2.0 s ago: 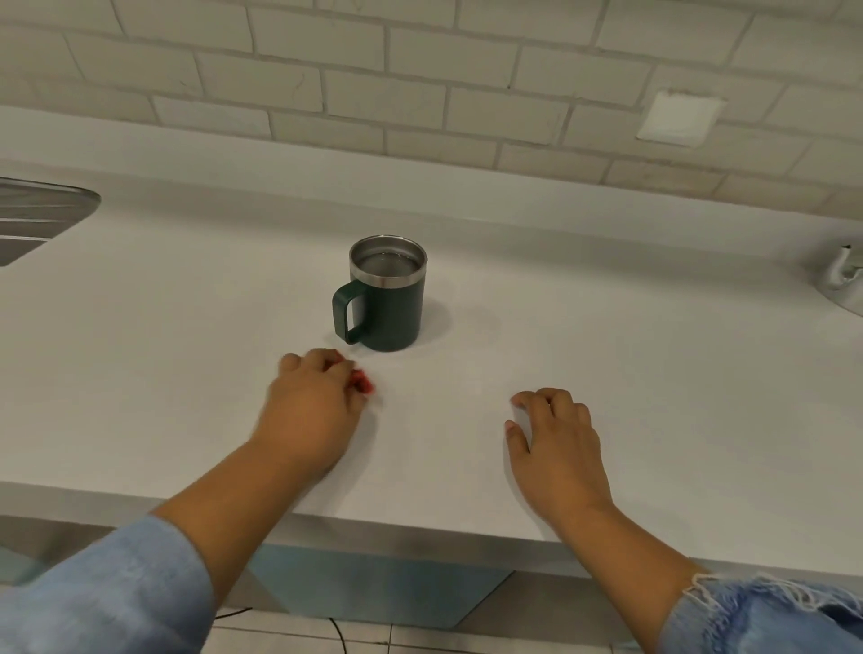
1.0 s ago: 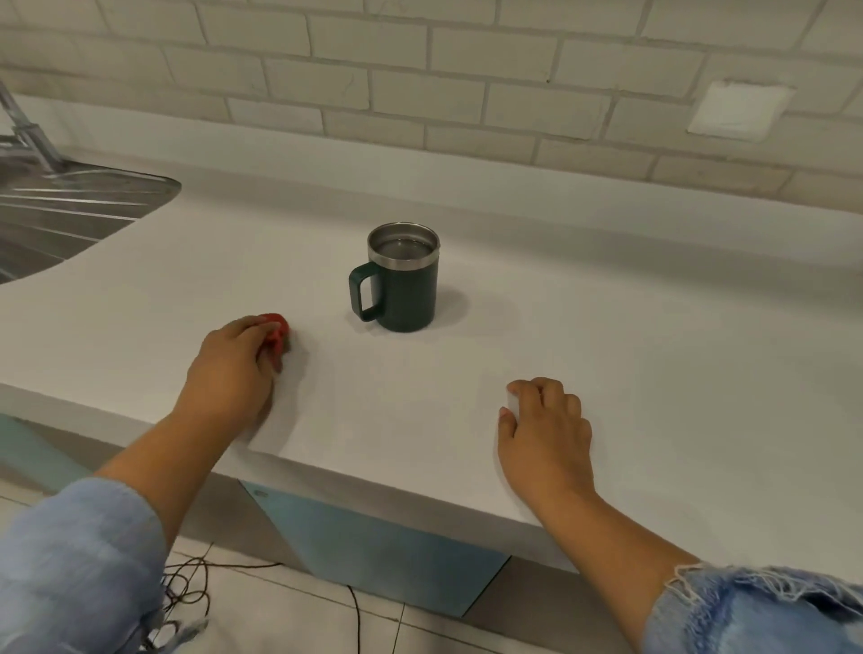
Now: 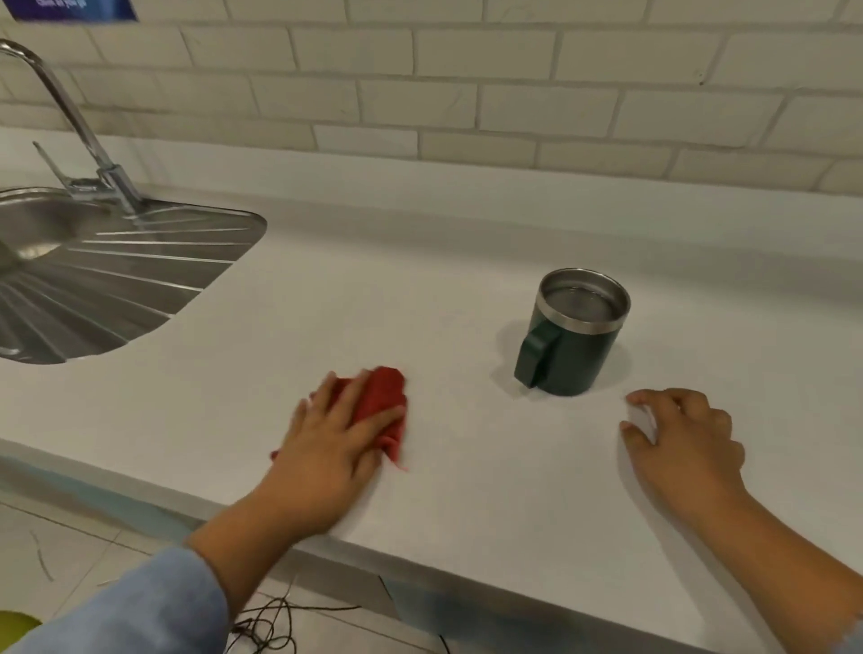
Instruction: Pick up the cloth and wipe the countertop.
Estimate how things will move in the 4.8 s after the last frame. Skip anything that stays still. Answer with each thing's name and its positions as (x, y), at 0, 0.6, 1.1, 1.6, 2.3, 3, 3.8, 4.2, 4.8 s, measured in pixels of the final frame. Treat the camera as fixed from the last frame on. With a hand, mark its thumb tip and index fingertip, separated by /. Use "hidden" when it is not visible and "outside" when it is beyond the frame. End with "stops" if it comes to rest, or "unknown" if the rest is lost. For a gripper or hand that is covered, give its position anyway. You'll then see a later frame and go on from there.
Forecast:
red cloth: (371, 407) (274, 285) (355, 296) (492, 306) (244, 258) (210, 296) (604, 458) outside (725, 521)
left hand: (377, 447)/(397, 403) (272, 297)/(288, 283) (353, 317)/(362, 302) (506, 331)/(526, 310) (251, 287)/(244, 269) (202, 294)/(210, 303) (728, 303)/(773, 344) outside (696, 432)/(701, 403)
right hand: (632, 420)/(633, 397) (630, 412)/(628, 394) (632, 412)/(632, 396) (652, 378)/(665, 359) (653, 378)/(669, 365) (650, 374)/(666, 359) (591, 456)/(586, 388) outside (691, 514)/(731, 456)

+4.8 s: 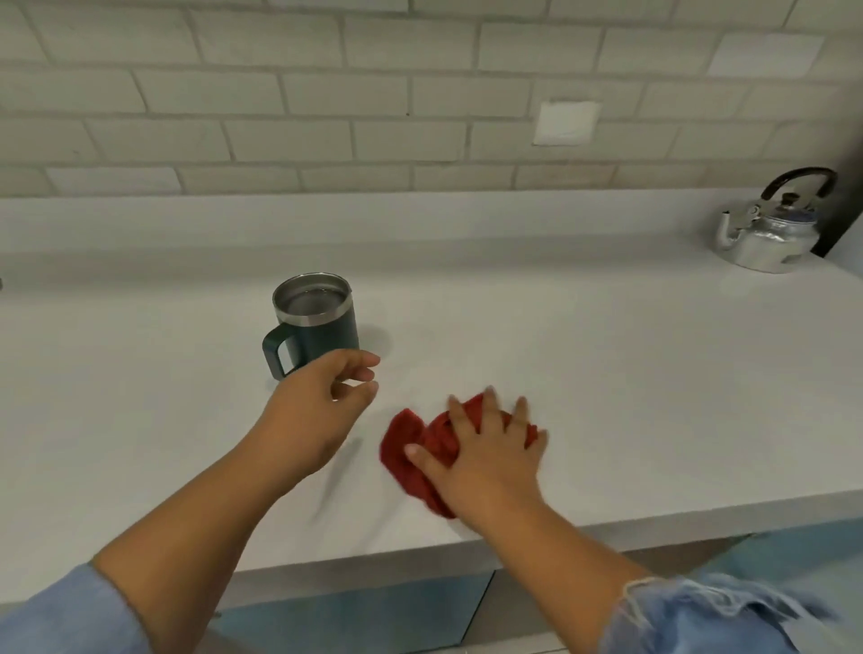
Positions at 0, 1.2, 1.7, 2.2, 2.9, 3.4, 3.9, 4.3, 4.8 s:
red cloth: (442, 445) (448, 407) (270, 464) (304, 466) (196, 418) (309, 433) (553, 405) (694, 335) (625, 387)
left hand: (373, 380)/(380, 357) (239, 441)/(259, 428) (299, 480)/(308, 421) (332, 482)/(354, 435) (229, 431)/(255, 387) (343, 450)/(372, 408) (465, 311)/(480, 306) (507, 341)/(519, 347) (528, 329)/(548, 330)
right hand: (409, 447)/(449, 395) (440, 421)/(453, 389) (463, 426)/(446, 399) (453, 429)/(436, 419) (297, 374)/(294, 361) (395, 392)/(384, 388) (563, 387)/(560, 350) (676, 325)/(681, 304) (629, 364)/(608, 351)

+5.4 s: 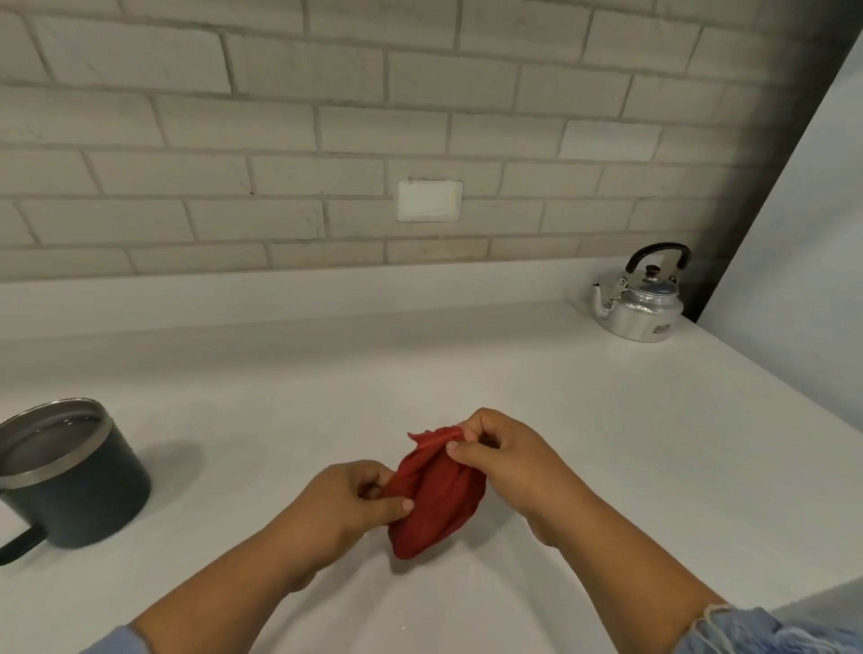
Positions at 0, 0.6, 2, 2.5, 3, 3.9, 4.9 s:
red cloth: (434, 492) (383, 420) (367, 506) (365, 484) (278, 409) (109, 339) (35, 362)
left hand: (417, 508)/(408, 495) (338, 326)/(329, 324) (306, 548)/(249, 540) (339, 466)/(342, 410) (293, 411)/(279, 378) (69, 272)/(78, 285) (105, 368)/(104, 351)
right hand: (449, 447)/(472, 454) (452, 429)/(447, 432) (448, 506)/(482, 484) (383, 445)/(363, 434) (342, 413)/(335, 408) (298, 414)/(284, 418) (314, 418)/(323, 396)

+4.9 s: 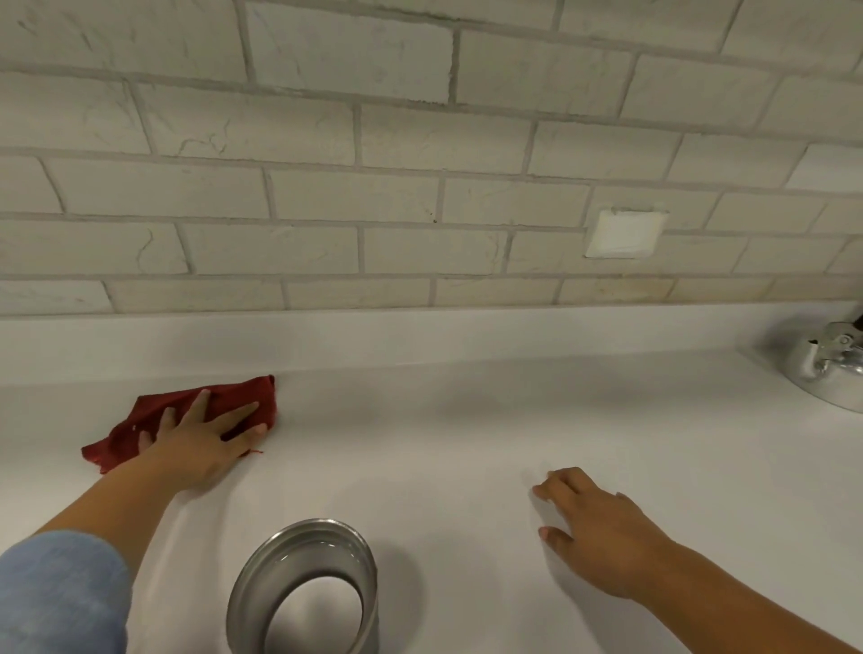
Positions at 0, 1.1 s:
left hand: (265, 427)/(252, 400) (231, 420)/(211, 381)

